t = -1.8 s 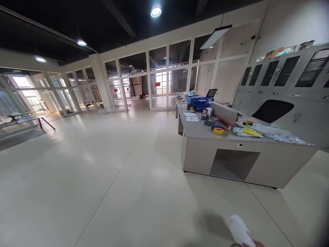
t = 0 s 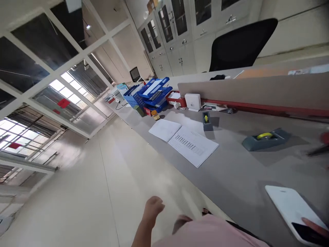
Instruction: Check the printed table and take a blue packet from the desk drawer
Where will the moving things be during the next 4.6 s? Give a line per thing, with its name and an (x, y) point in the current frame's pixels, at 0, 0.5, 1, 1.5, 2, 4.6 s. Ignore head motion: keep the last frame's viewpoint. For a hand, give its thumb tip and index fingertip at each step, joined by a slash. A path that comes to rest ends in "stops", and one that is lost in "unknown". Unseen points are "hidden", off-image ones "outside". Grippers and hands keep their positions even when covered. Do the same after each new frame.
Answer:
left hand: (154, 194)/(153, 193) (167, 147)/(165, 149) (187, 153)/(186, 153) (190, 152)/(190, 153) (176, 149)/(175, 149) (176, 148)/(176, 149)

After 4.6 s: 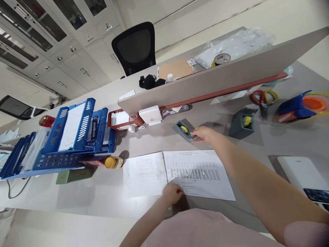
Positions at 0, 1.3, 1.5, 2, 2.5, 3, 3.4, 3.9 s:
left hand: (183, 193)/(181, 193) (182, 192)/(179, 192) (182, 191)/(179, 192) (190, 188)/(187, 188) (201, 188)/(201, 172) (201, 184)/(201, 171) (201, 186)/(202, 171) (204, 179)/(213, 195)
right hand: (188, 129)/(188, 132) (191, 140)/(191, 141) unknown

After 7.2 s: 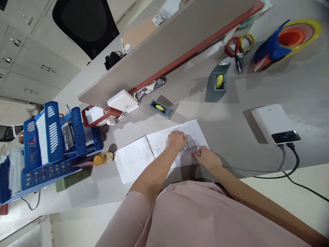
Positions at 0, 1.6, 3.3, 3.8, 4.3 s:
right hand: (194, 152)/(199, 152) (289, 144)/(290, 145) outside outside outside

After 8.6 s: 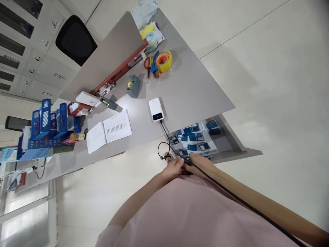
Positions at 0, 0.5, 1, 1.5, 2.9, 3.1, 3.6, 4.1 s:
small blue packet: (187, 161) (181, 166) (183, 170) (183, 174) (182, 163) (183, 163) (187, 161) (186, 163)
left hand: (184, 159)/(187, 162) (181, 156)/(182, 157) (179, 158)/(184, 163) (182, 164)/(185, 163) (182, 153)/(182, 155) (183, 153)/(182, 156) (189, 155)/(188, 156) (191, 158)/(191, 157)
right hand: (184, 163)/(190, 160) (179, 175)/(181, 160) (182, 175)/(181, 161) (192, 161)/(193, 169) (184, 165)/(182, 165) (184, 164)/(183, 163) (182, 160)/(187, 164) (183, 163)/(188, 166)

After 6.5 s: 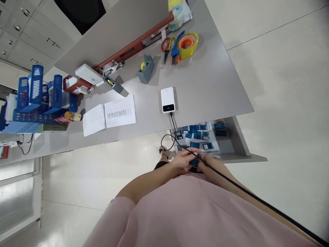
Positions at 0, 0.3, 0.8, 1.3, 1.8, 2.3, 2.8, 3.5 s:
white power bank: (168, 100) (168, 100) (168, 100) (168, 100) (168, 100) (168, 100) (164, 110) (154, 130)
gray desk drawer: (214, 141) (214, 141) (214, 141) (214, 141) (214, 141) (214, 141) (214, 141) (212, 126)
small blue packet: (194, 161) (194, 159) (194, 158) (199, 156) (220, 142) hidden hidden hidden
left hand: (200, 153)/(199, 152) (194, 151)/(195, 149) (197, 154)/(197, 148) (201, 152)/(201, 144) (192, 153)/(191, 152) (166, 143)/(166, 146) unknown
right hand: (197, 164)/(199, 166) (216, 170)/(221, 177) (214, 163)/(217, 168) (203, 157)/(206, 164) (216, 146)/(220, 148) unknown

